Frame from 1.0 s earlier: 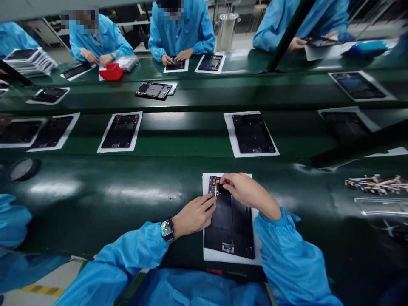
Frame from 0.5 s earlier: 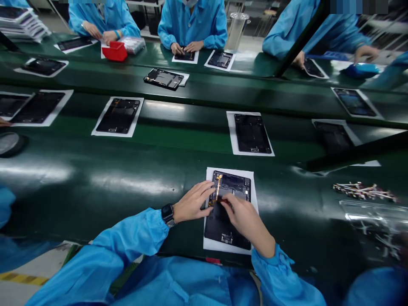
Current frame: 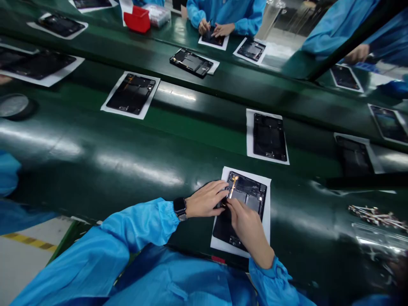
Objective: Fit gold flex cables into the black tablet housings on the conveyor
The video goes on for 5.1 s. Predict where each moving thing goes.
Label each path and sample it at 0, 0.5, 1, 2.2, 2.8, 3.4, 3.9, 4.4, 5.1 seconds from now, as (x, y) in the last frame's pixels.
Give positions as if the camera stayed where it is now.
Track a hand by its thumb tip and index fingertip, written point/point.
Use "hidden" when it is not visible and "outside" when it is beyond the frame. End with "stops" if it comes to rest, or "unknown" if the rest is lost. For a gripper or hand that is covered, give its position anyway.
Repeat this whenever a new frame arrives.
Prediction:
black tablet housing on white sheet: (240, 212) (240, 208) (240, 208) (252, 217) (276, 240) (226, 151) (193, 94) stops
black tablet housing on white sheet: (269, 137) (269, 137) (269, 137) (269, 137) (269, 137) (269, 137) (269, 137) (216, 121) (224, 184)
gold flex cable: (232, 187) (232, 186) (232, 186) (234, 185) (187, 94) stops
small reddish pry tool: (228, 201) (229, 202) (228, 202) hidden (269, 196) (271, 190) (270, 189) (268, 190) hidden
left hand: (224, 209)/(230, 194) (224, 208)/(231, 193) (224, 210)/(231, 194) (226, 213)/(233, 193) (236, 174)/(236, 167) unknown
right hand: (233, 205)/(227, 204) (233, 208)/(229, 204) (230, 206)/(225, 204) (231, 205)/(226, 204) (278, 188)/(273, 184) (278, 191)/(273, 186) (277, 189)/(269, 185) (274, 190)/(267, 185) (294, 194)/(283, 190)

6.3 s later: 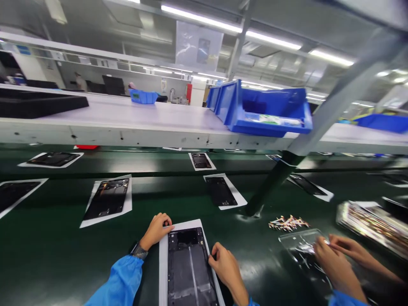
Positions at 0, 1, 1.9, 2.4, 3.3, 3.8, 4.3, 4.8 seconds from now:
gold flex cable: hidden hidden hidden hidden (244, 261) (244, 250) (193, 246) (176, 247)
left hand: (173, 226)/(171, 227) (174, 222)/(170, 224) (173, 220)/(170, 223) (174, 220)/(170, 222) (172, 219)/(170, 221) (173, 214)/(171, 216) (190, 262)/(193, 245) (170, 265)/(175, 261)
right hand: (215, 258)/(214, 256) (213, 255)/(212, 253) (213, 252)/(213, 252) (212, 251)/(211, 251) (240, 258)/(241, 258) (244, 247)/(244, 253) (195, 236)/(196, 237) (177, 234)/(176, 236)

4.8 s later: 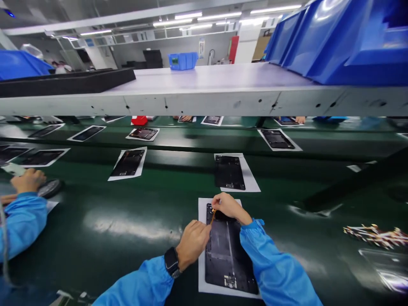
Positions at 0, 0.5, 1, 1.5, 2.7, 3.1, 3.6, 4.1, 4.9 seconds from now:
small reddish pry tool: hidden hidden hidden hidden hidden hidden hidden (221, 217) (215, 227)
left hand: (208, 231)/(213, 229) (212, 232)/(217, 231) (213, 233)/(213, 235) (213, 233)/(214, 237) (212, 236)/(216, 234) (213, 236)/(216, 234) (215, 239)/(216, 233) (210, 243)/(215, 235) (202, 251)/(208, 242)
right hand: (214, 207)/(213, 208) (212, 209)/(214, 204) (214, 211)/(218, 203) (213, 210)/(216, 204) (213, 210)/(216, 203) (213, 210)/(216, 203) (218, 205)/(218, 202) (218, 211)/(224, 217) (217, 237)/(210, 237)

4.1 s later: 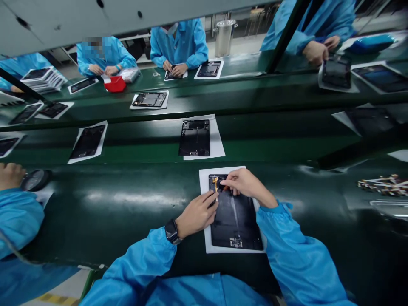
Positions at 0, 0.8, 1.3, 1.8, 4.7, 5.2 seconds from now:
black tablet housing on white sheet: (194, 138) (194, 138) (194, 138) (194, 138) (158, 142) (170, 147)
gold flex cable: (216, 187) (142, 191) (133, 193) (136, 195) (152, 156) (152, 156)
small reddish pry tool: (225, 188) (219, 198) (215, 205) hidden hidden hidden
left hand: (215, 213)/(219, 205) (207, 221)/(212, 212) (207, 225)/(214, 214) (207, 224)/(213, 214) (162, 163)/(160, 158) (172, 167)/(173, 162)
right hand: (221, 183)/(228, 187) (222, 207)/(214, 207) (220, 208)/(212, 205) (219, 208)/(210, 206) (242, 192)/(239, 193) unknown

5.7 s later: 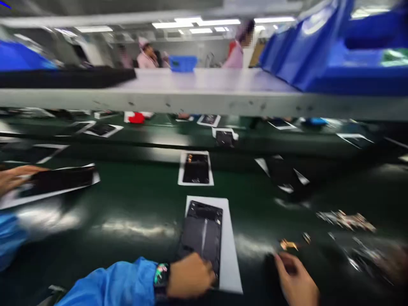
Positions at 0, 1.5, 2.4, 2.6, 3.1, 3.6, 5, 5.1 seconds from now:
gold flex cable: (289, 245) (240, 238) (196, 214) (197, 213) (196, 216) stops
left hand: (207, 277)/(205, 273) (219, 217)/(222, 212) (192, 229)/(196, 226) (193, 228)/(197, 226) (192, 227)/(196, 225) (192, 228)/(196, 226) (193, 231)/(196, 230) (194, 231)/(196, 230)

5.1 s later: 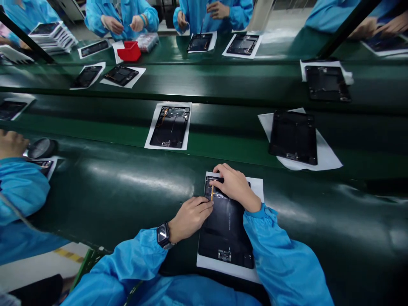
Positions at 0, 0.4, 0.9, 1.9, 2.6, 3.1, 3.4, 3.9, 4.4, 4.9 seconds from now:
left hand: (211, 213)/(213, 210) (208, 213)/(213, 207) (206, 221)/(210, 215) stops
right hand: (212, 182)/(215, 174) (225, 178)/(221, 176) (226, 205)/(231, 209) (231, 213)/(231, 209) stops

